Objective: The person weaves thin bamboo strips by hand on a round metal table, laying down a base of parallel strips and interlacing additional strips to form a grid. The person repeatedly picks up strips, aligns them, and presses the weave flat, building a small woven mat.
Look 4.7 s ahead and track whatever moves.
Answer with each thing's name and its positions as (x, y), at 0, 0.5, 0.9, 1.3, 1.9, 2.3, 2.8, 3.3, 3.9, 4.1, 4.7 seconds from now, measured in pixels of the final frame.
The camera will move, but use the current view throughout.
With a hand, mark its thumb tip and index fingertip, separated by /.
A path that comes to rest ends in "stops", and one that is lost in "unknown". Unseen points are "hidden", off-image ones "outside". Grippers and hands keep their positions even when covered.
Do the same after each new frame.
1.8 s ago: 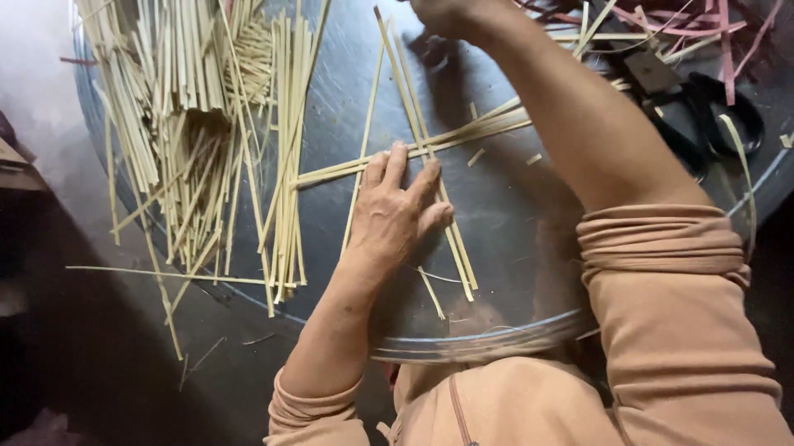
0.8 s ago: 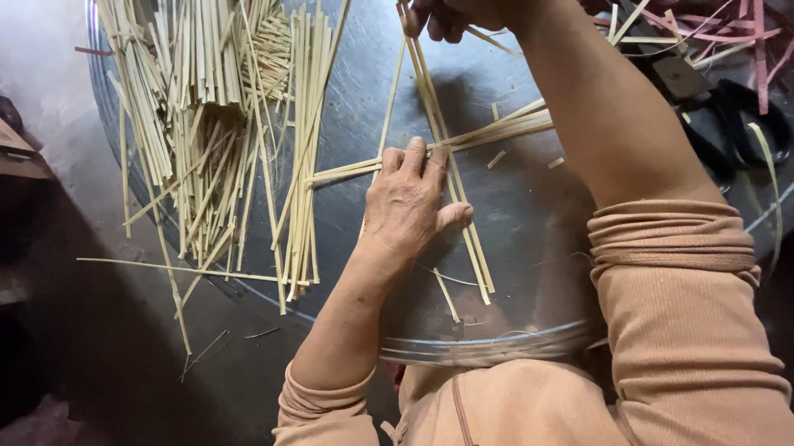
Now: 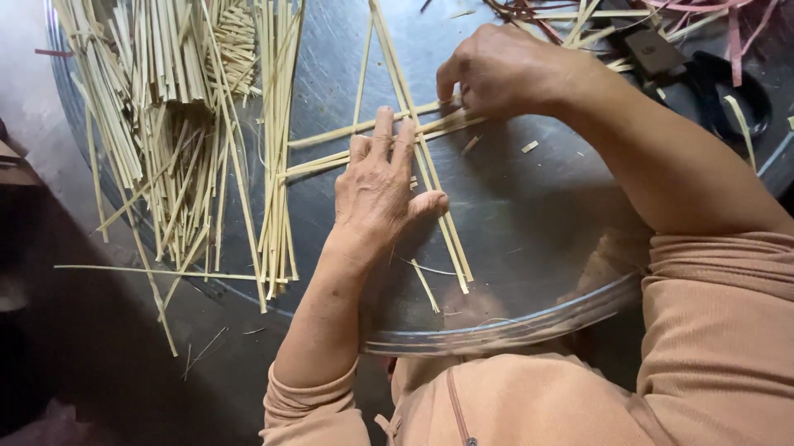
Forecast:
thin bamboo strip: hidden hidden hidden hidden hidden hidden hidden hidden (229, 132) (217, 142) (330, 49)
left hand: (446, 198)/(410, 123) (446, 200)/(402, 124) (447, 201)/(403, 137) (443, 200)/(402, 137) (449, 196)/(402, 145) (451, 193)/(404, 134) (442, 199)/(394, 132) (447, 195)/(404, 143) (452, 195)/(413, 152) (454, 194)/(420, 155) (447, 203)/(400, 133)
right hand: (478, 89)/(444, 105) (476, 106)/(452, 125) (462, 114)/(457, 124) (467, 97)/(448, 116) (289, 104)/(289, 100) (275, 70)/(254, 88) (331, 35)/(299, 50) (261, 77)/(234, 90) (250, 109)/(229, 120) (238, 116)/(200, 139) (369, 51)/(339, 38)

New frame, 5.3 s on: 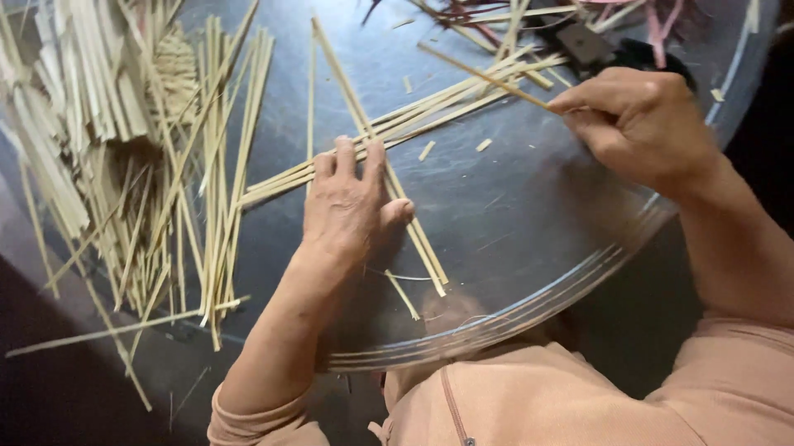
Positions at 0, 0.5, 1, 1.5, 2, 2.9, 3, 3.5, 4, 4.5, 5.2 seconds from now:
thin bamboo strip: (546, 107) (525, 94) (521, 90) (536, 101) (468, 183) (558, 216) (596, 215) (574, 189) (452, 166) (434, 175) (400, 146)
right hand: (568, 114)/(549, 105) (529, 95)/(528, 101) (527, 93)/(524, 103) (521, 82)/(511, 77) (436, 161)/(435, 158) (531, 190)/(501, 173) (560, 187)/(529, 170) (549, 169)/(522, 154) (443, 157)/(424, 140) (452, 197)/(434, 168) (428, 188)/(417, 175)

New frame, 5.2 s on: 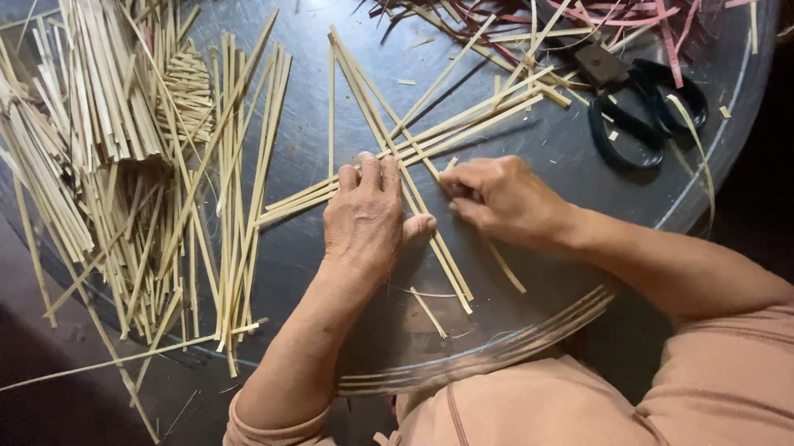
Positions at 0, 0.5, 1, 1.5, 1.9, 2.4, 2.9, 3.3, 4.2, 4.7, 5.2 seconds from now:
thin bamboo strip: (428, 164) (414, 148) (414, 148) (415, 149) (414, 148) (408, 152) (407, 154) stops
thin bamboo strip: hidden hidden hidden hidden hidden hidden hidden hidden (248, 142) (451, 65) (552, 87)
left hand: (430, 222)/(387, 162) (432, 222)/(388, 167) (433, 223)/(387, 164) (434, 225)/(387, 163) (429, 222)/(425, 164) (429, 222)/(423, 170) (429, 222)/(421, 172) (425, 222)/(418, 167) (436, 219)/(421, 167) (432, 215)/(423, 169) (429, 219)/(423, 174)
right hand: (453, 204)/(443, 191) (432, 146)/(432, 145) unknown

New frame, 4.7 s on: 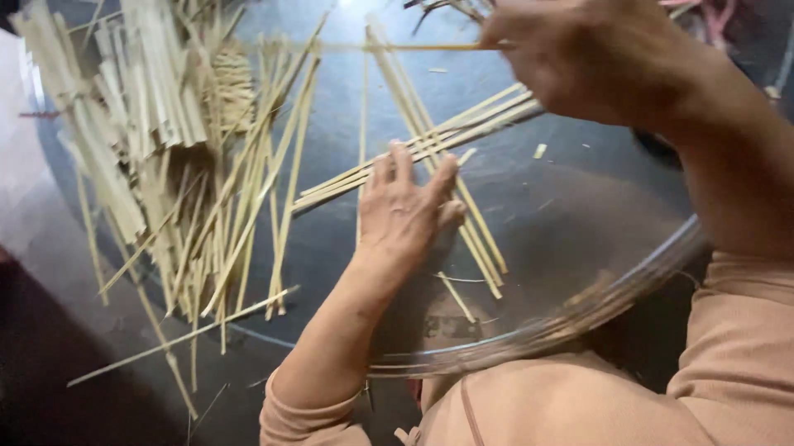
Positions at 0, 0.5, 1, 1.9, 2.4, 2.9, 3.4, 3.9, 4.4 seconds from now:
thin bamboo strip: (478, 47) (587, 71) (575, 62) (504, 148) (459, 139) (444, 136) (445, 141) (444, 142) (414, 121)
right hand: (513, 41)/(493, 49) (589, 78)/(587, 72) (588, 73)/(572, 77) (523, 165)/(511, 150) (486, 176)/(470, 156) (464, 176)/(448, 167) (458, 173)/(452, 169) (470, 168)/(460, 159) (491, 166)/(485, 167)

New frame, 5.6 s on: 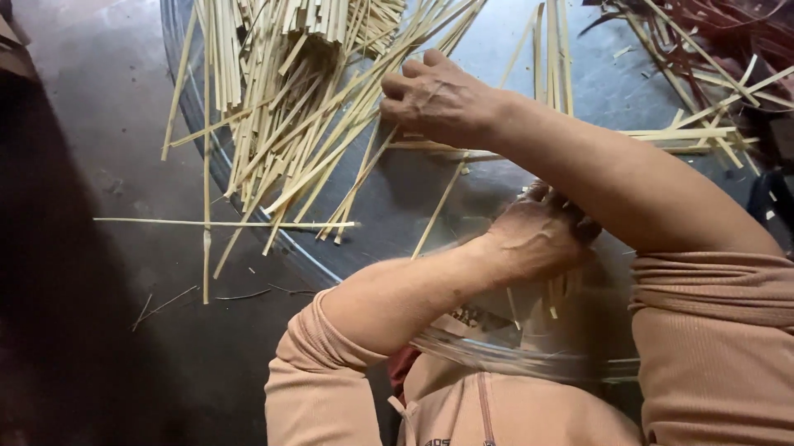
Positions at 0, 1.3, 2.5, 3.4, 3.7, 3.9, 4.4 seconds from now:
thin bamboo strip: (387, 109) (768, 234) (727, 262) (728, 259) (626, 234) (599, 219) (583, 207)
left hand: (594, 260)/(595, 221) (571, 166)/(580, 170) (576, 189)/(584, 190) (565, 194)/(579, 189) (568, 194)/(573, 191) (571, 193)/(572, 192) (526, 152)/(549, 131)
right hand: (408, 119)/(396, 111) outside (745, 263)/(721, 261) (733, 259)/(706, 252) (624, 238)/(604, 229) (598, 221)/(590, 220) (622, 213)/(626, 214)

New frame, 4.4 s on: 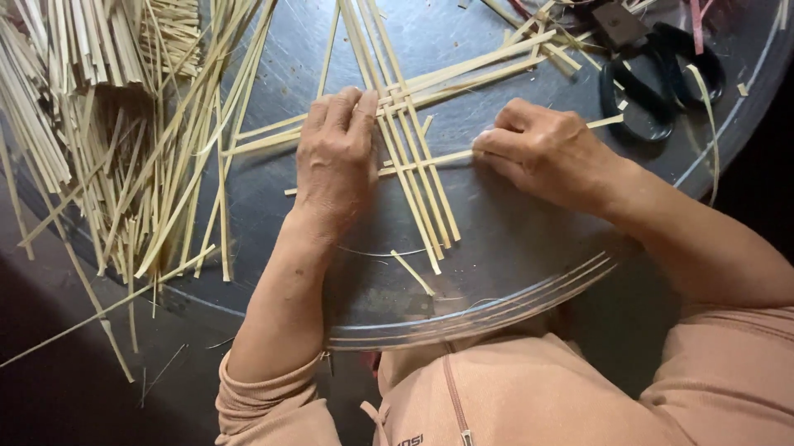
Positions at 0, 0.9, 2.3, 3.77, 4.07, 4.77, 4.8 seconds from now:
thin bamboo strip: (457, 156) (398, 135) (393, 124) stops
thin bamboo strip: hidden hidden hidden (362, 11) outside (384, 14) (385, 15)
left hand: (368, 125)/(376, 98) (377, 130)/(376, 116) (362, 132)/(372, 118) (168, 113)/(185, 139) (279, 16)/(267, 22) (352, 44)/(351, 30) (352, 44)/(351, 27)
right hand: (481, 152)/(484, 153) (427, 120)/(445, 123) (421, 111)/(428, 111) outside/(388, 0) outside (394, 42)/(398, 10) (397, 42)/(399, 11)

